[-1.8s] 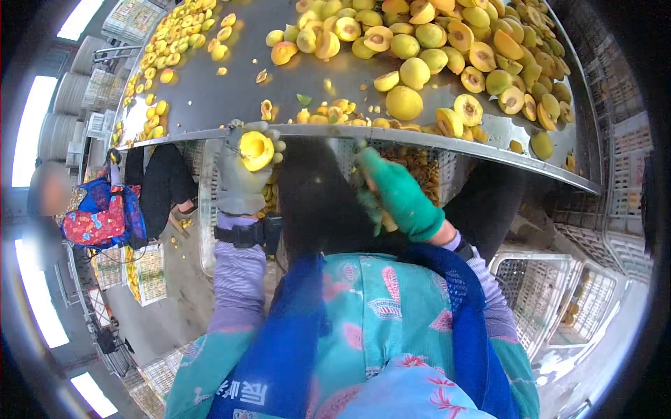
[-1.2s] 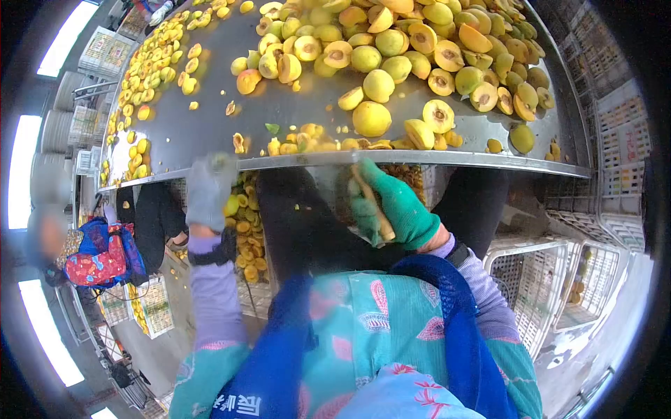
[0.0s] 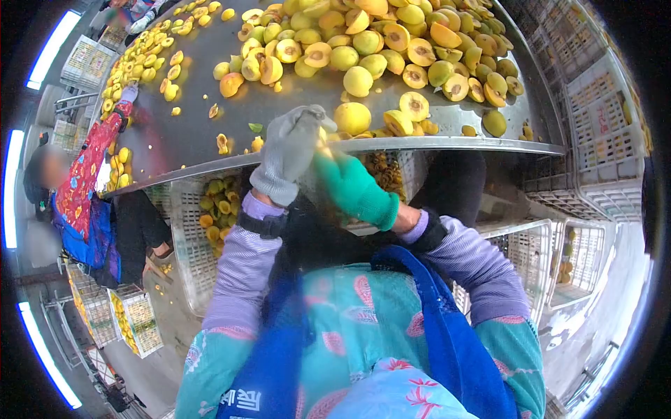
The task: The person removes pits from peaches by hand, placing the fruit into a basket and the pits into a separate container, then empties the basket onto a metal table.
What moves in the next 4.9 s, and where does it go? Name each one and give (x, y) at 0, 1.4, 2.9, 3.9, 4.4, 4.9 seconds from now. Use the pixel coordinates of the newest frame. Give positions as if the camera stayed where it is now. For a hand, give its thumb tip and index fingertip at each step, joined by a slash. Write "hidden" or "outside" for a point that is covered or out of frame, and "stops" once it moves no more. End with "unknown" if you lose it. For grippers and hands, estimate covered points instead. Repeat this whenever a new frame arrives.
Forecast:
wooden-handled pitting knife: (326, 153) (311, 195) (355, 181) (332, 172) (343, 178) (335, 194)
peach half: (320, 136) (277, 150) hidden hidden hidden hidden
peach half: (352, 117) (352, 117) (315, 134) (337, 119) (338, 128) (221, 181)
left hand: (310, 113)/(322, 118) (255, 126)/(277, 133) (314, 126)/(316, 106) (340, 96)/(344, 102) (331, 98)/(350, 108) (220, 151)/(224, 147)
right hand: (315, 164)/(318, 165) (304, 160)/(308, 196) (334, 160)/(332, 154) (326, 150)/(319, 160) (335, 136)/(335, 166) (330, 157)/(325, 192)

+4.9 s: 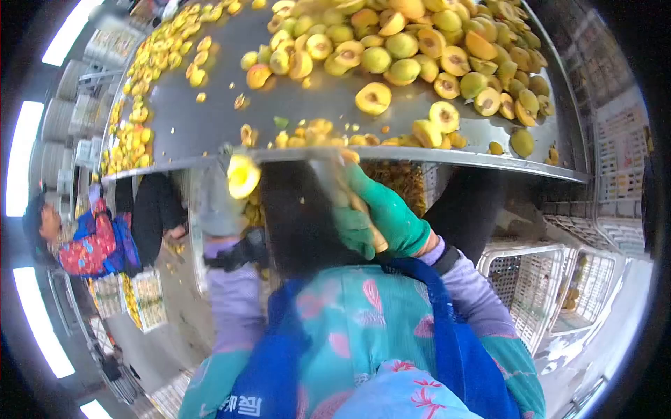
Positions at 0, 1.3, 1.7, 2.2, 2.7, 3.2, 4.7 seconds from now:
wooden-handled pitting knife: (356, 204) (359, 164) (358, 196) (363, 177) (379, 222) (321, 118) (344, 175)
peach half: (373, 98) (358, 138) (364, 134) (372, 130) (242, 187) hidden hidden
red-blushed peach half: (258, 75) (258, 75) (258, 75) (258, 75) (258, 75) (287, 94) (352, 119)
left hand: (243, 146)/(247, 142) (345, 117)/(358, 126) (363, 106)/(372, 123) (376, 101)/(388, 113) (255, 106)/(248, 102) (267, 77)/(288, 75) (345, 89)/(359, 101)
right hand: (355, 166)/(346, 201) (344, 174)/(345, 170) (363, 146)/(344, 183) (367, 137)/(347, 168) (369, 185)/(364, 212) (323, 131)/(317, 124) (333, 133)/(323, 148)

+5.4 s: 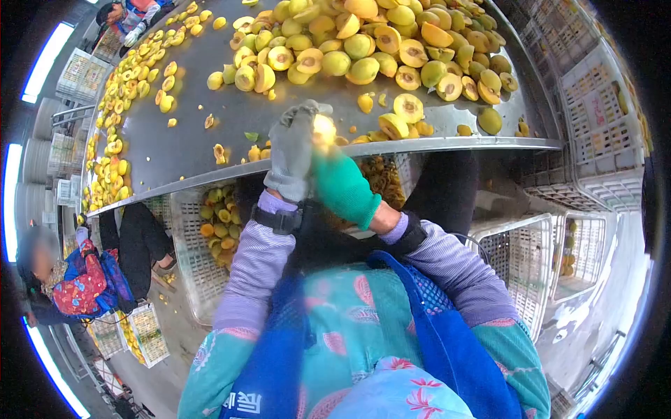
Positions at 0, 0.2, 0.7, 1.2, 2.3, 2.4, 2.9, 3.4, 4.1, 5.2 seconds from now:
wooden-handled pitting knife: (325, 153) (324, 151) (330, 174) (330, 194) (306, 134) (307, 136) (317, 144) (306, 142) (323, 198) (327, 187)
red-blushed peach half: (323, 130) (324, 131) (334, 124) (221, 191) hidden hidden hidden hidden hidden hidden
peach half: (245, 79) (245, 79) (245, 79) (245, 79) (292, 125) (293, 125) (313, 123) (296, 133) (311, 141) (320, 134)
left hand: (308, 104)/(325, 112) (317, 105)/(329, 114) (331, 100)/(347, 113) (214, 169)/(225, 168) (273, 99)/(293, 100) (277, 101)/(296, 102) (294, 100)/(306, 96) (271, 111)/(305, 108) (298, 118)/(315, 123) (318, 105)/(336, 117)
right hand: (313, 168)/(310, 153) (311, 168)/(307, 149) (322, 133)/(311, 153) (324, 172)/(322, 202) (299, 151)/(308, 139) (298, 151)/(309, 141) (307, 153)/(308, 142) (307, 162)/(298, 149) (313, 155)/(307, 184) (312, 137)/(305, 165)

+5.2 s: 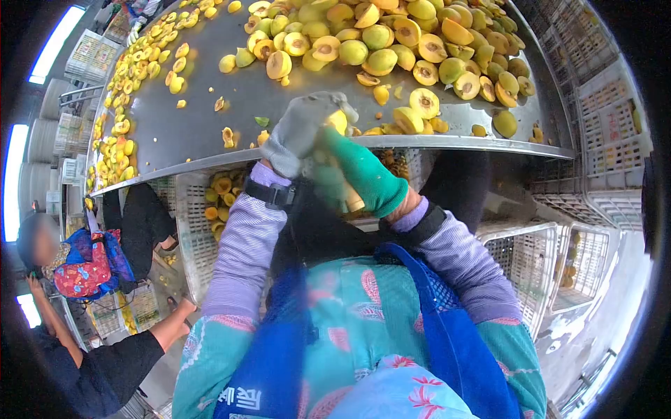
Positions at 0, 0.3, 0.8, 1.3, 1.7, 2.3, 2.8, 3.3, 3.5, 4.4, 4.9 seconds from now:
wooden-handled pitting knife: (339, 178) (350, 186) (353, 129) (334, 121) (333, 128) (344, 143) (347, 142) (365, 179) (360, 185) (354, 161) (353, 161)
peach half: (334, 123) (235, 157) hidden hidden hidden hidden hidden hidden hidden hidden hidden
peach half: (279, 65) (279, 65) (298, 74) (324, 114) (329, 116) (342, 131) (340, 128) (350, 114) (355, 133) (348, 104) (356, 115)
left hand: (335, 93)/(351, 107) (233, 128)/(248, 130) (307, 75)/(296, 62) (318, 97)/(325, 85) (311, 91)/(329, 96) (333, 108)/(345, 110) (327, 107)/(343, 109) (345, 103)/(352, 100) (357, 109)/(360, 116) (360, 97)/(362, 100) (358, 96)/(368, 104)
right hand: (326, 126)/(317, 154) (346, 147)/(341, 179) (344, 144)/(339, 132) (332, 135)/(336, 126) (331, 147)/(324, 132) (338, 164)/(334, 146) (342, 160)/(341, 143) (357, 145)/(339, 166) (362, 136)/(342, 165) (350, 118)/(338, 141) (348, 126)/(340, 140)

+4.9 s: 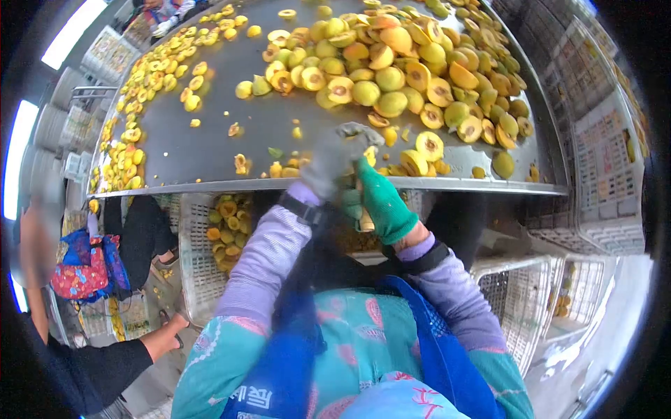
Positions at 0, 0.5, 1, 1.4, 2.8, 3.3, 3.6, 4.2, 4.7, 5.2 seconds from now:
wooden-handled pitting knife: (363, 201) (362, 197) (363, 194) (369, 194) (369, 201) (373, 207) (375, 171) (394, 133) (370, 167) (362, 218)
peach half: (368, 157) (360, 154) (359, 149) (377, 137) (378, 156) (378, 161) (378, 158) (358, 156) (355, 164) (364, 166)
left hand: (371, 141)/(380, 148) (366, 140)/(371, 145) (359, 133)/(371, 138) (373, 116)/(380, 124) (380, 135)/(386, 145) (385, 138)/(388, 149) (378, 137)/(384, 140) (361, 151)/(355, 127) (351, 148)/(356, 135) (358, 146)/(368, 139)
right hand: (361, 168)/(351, 180) (355, 155)/(341, 170) (355, 163)/(345, 168) (365, 152)/(353, 168) (356, 186)/(356, 172) (359, 181)/(355, 179) (362, 185)/(360, 174) (386, 144)/(380, 153) (365, 191)/(365, 176) (368, 171)/(345, 198)

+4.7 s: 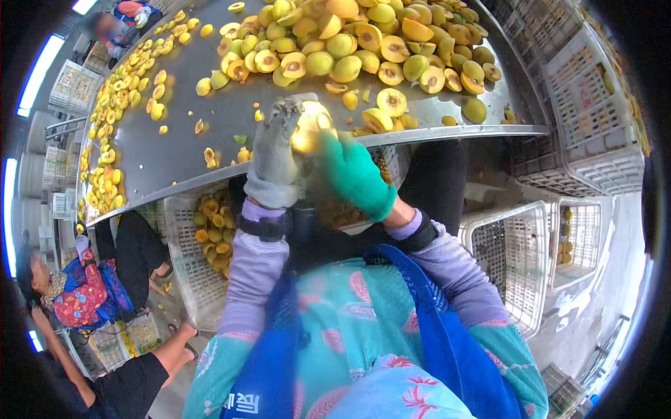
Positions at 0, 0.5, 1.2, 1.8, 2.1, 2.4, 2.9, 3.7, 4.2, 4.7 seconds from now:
wooden-handled pitting knife: (326, 128) (327, 180) (333, 170) (354, 201) (355, 205) (348, 183) (412, 44) outside (325, 3) (348, 123)
pile of peach halves: (356, 37) (356, 37) (356, 37) (356, 37) (356, 37) (356, 37) (356, 37) (338, 42) (336, 72) (354, 63)
left hand: (301, 111)/(306, 100) (306, 107)/(318, 100) (289, 93)/(321, 95) (206, 187)/(209, 183) (319, 182)/(314, 187) (335, 181)/(325, 183) (228, 93)/(225, 88) (276, 18)/(275, 14) (259, 61)/(259, 53) (288, 94)/(271, 68)
right hand: (325, 153)/(323, 138) (324, 131)/(306, 164) (322, 121)/(314, 153) (345, 174)/(331, 183) (341, 178)/(336, 197) (344, 192)/(343, 190) (402, 45)/(408, 52) outside (324, 8)/(335, 9) (340, 129)/(345, 135)

